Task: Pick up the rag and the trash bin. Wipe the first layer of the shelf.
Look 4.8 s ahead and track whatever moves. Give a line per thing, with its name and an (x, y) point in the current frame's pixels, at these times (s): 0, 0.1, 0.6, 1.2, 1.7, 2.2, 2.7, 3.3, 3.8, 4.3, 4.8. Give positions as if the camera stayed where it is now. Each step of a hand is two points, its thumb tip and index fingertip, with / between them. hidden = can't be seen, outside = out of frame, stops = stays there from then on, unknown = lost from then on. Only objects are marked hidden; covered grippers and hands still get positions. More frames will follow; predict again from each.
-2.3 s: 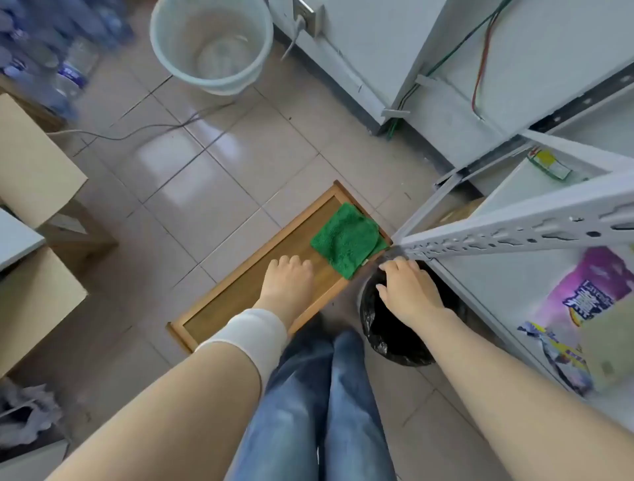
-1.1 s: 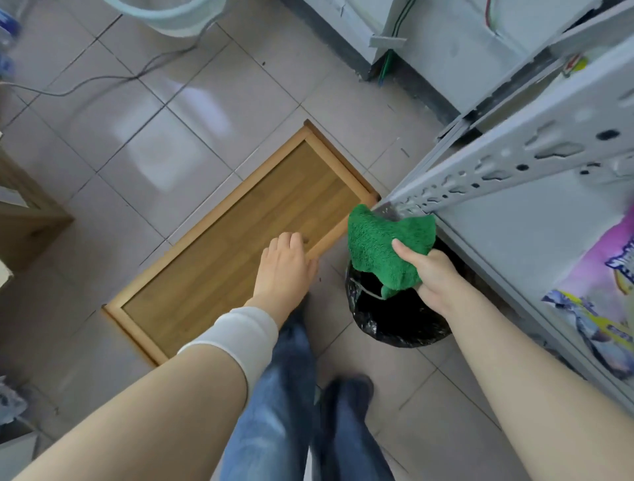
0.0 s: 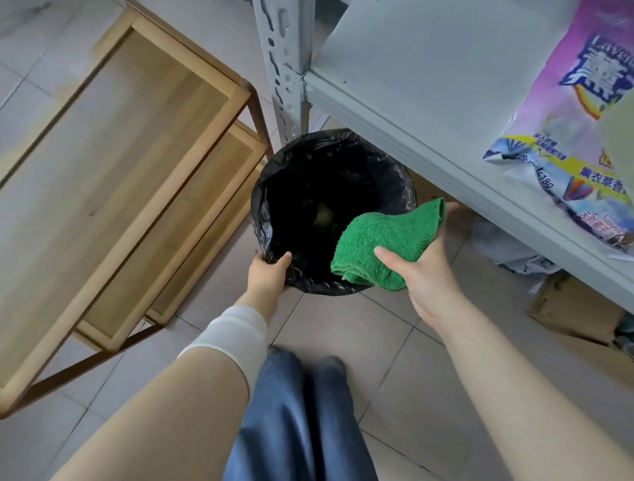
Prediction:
green rag: (386, 245) (389, 244) (355, 245) (376, 240) (419, 255) hidden hidden hidden hidden hidden hidden
trash bin with black liner: (332, 211) (332, 212) (332, 205) (334, 212) (338, 235) hidden hidden hidden hidden hidden hidden
left hand: (290, 252)/(280, 251) (281, 244)/(255, 245) (324, 227)/(321, 200) (293, 235)/(269, 235) (264, 288)/(264, 265) unknown
right hand: (375, 252)/(416, 211) (375, 249)/(413, 211) (360, 251)/(413, 189) (379, 238)/(383, 230) (456, 237)/(421, 232) unknown

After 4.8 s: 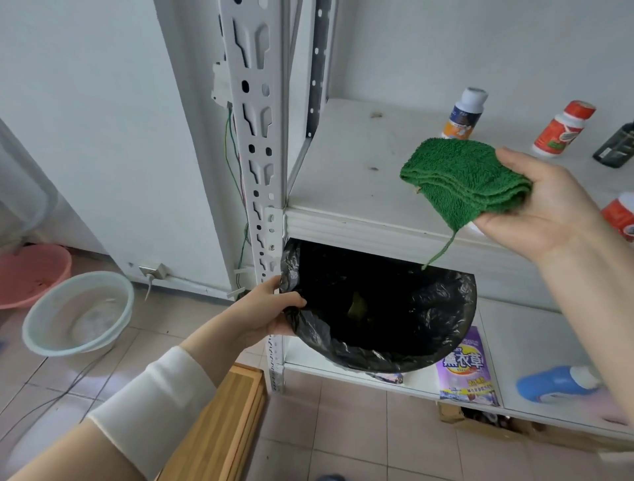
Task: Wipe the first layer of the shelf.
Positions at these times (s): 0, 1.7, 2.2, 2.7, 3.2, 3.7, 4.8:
green rag: (463, 181) (384, 109) (381, 139) (385, 135) (337, 134) (406, 189) (388, 220)
trash bin with black liner: (376, 307) (367, 273) (381, 282) (384, 288) (381, 283) (378, 281) (385, 304)
left hand: (306, 304)/(309, 286) (323, 271)/(323, 249) (325, 271)/(321, 250) (318, 272)/(318, 255) (318, 270)/(318, 252) (321, 268)/(318, 251) (328, 290)/(329, 275)
right hand: (501, 155)/(458, 142) (389, 109)/(378, 95) (394, 149)/(360, 137) (390, 131)/(369, 115) (351, 142)/(321, 132) (422, 190)/(395, 188) (400, 226)/(370, 202)

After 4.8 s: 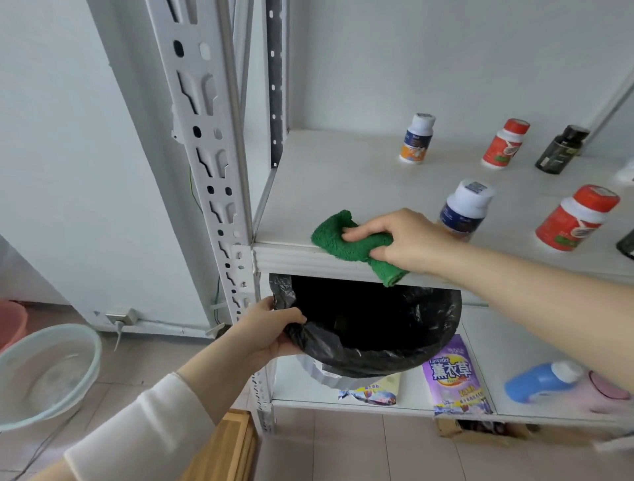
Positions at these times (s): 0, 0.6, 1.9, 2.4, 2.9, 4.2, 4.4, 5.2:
green rag: (357, 246) (369, 216) (307, 253) (366, 161) (304, 235) (587, 242) outside (504, 187)
trash bin with black liner: (365, 329) (362, 333) (343, 328) (355, 318) (349, 316) (422, 356) (460, 351) (509, 326)
left hand: (305, 322)/(306, 305) (302, 330)/(303, 313) (284, 320)/(286, 304) (284, 320)/(287, 301) (286, 306)/(286, 292) (360, 360)/(363, 340) (404, 362)/(398, 339) (464, 332)/(444, 308)
right hand: (369, 250)/(337, 229) (370, 208)/(364, 181) (313, 241)/(289, 221) (369, 155)/(370, 139) (317, 229)/(285, 220) (624, 229)/(542, 195) outside (498, 190)/(482, 164)

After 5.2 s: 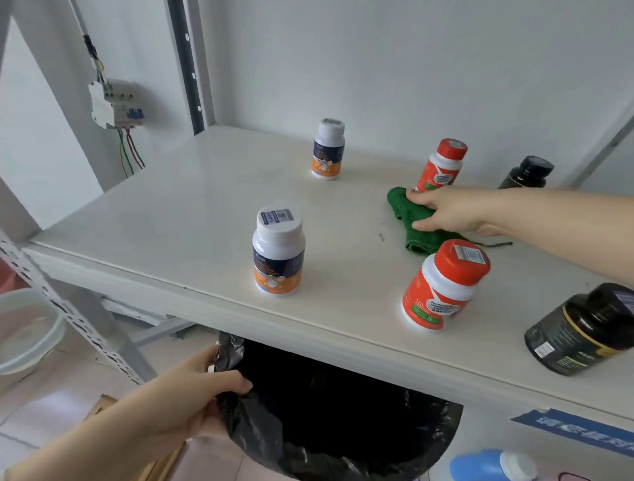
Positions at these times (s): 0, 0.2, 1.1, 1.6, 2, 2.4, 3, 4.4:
green rag: (420, 222) (382, 224) (375, 226) (365, 259) (348, 297) (341, 398) (354, 397) (554, 255)
trash bin with black liner: (337, 412) (338, 398) (329, 399) (325, 402) (320, 428) (308, 432) (330, 442) (551, 469)
left hand: (256, 408)/(271, 365) (254, 400)/(274, 363) (257, 387)/(264, 355) (252, 380)/(263, 358) (253, 394)/(261, 376) (251, 403)/(258, 386) (265, 417)/(277, 394) (470, 463)/(451, 415)
right hand: (407, 226)/(402, 190) (375, 230)/(356, 195) (374, 221)/(343, 204) (345, 246)/(335, 213) (346, 272)/(332, 237) (343, 377)/(326, 326) (394, 401)/(347, 353) (556, 241)/(527, 214)

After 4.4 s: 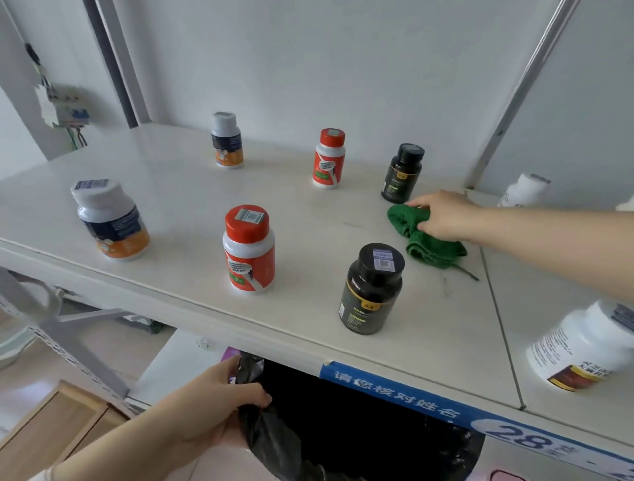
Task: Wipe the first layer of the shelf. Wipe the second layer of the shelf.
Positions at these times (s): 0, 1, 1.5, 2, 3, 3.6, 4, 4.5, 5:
green rag: (424, 236) (353, 211) (436, 281) (454, 239) (431, 433) outside outside outside outside
trash bin with black liner: (357, 426) (362, 420) (360, 428) (373, 434) outside outside outside outside outside
left hand: (271, 415)/(286, 378) (279, 395)/(292, 368) (291, 399)/(297, 374) (299, 412)/(309, 386) (321, 466)/(333, 447) outside outside outside outside
right hand: (421, 222)/(404, 199) (356, 202)/(319, 199) (435, 271)/(408, 282) (456, 241)/(423, 218) (430, 417)/(412, 360) outside outside outside outside

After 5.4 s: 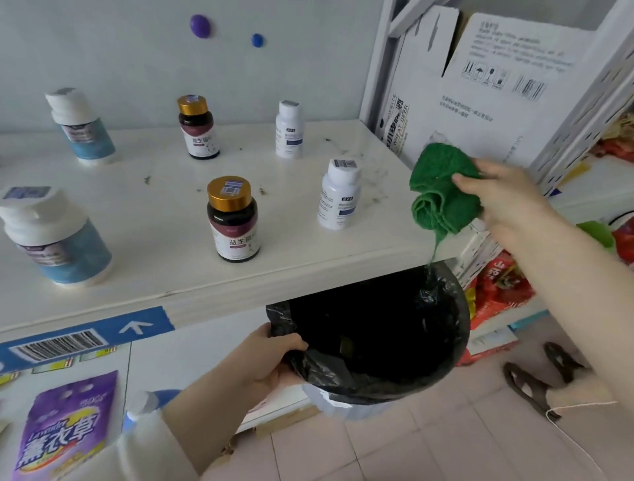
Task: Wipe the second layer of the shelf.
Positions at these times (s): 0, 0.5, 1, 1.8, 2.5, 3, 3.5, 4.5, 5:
green rag: (444, 190) (418, 169) (400, 183) (373, 142) (364, 181) (339, 172) (406, 218) (448, 238) (394, 255)
trash bin with black liner: (369, 337) (395, 308) (395, 305) (396, 300) (394, 296) (393, 297) (388, 301) (386, 312) (380, 313)
left hand: (306, 351)/(309, 332) (336, 317)/(327, 302) (336, 312)/(329, 301) (342, 314)/(337, 302) (341, 309)/(338, 297) (338, 307)/(335, 296) (337, 306)/(332, 297) (346, 320)/(346, 307) (342, 319)/(341, 305)
right hand: (447, 178)/(450, 160) (421, 153)/(416, 136) (407, 170)/(404, 152) (377, 129)/(370, 114) (355, 177)/(340, 169) (336, 167)/(313, 156) (392, 214)/(379, 208) (437, 219)/(420, 192) (386, 242)/(367, 225)

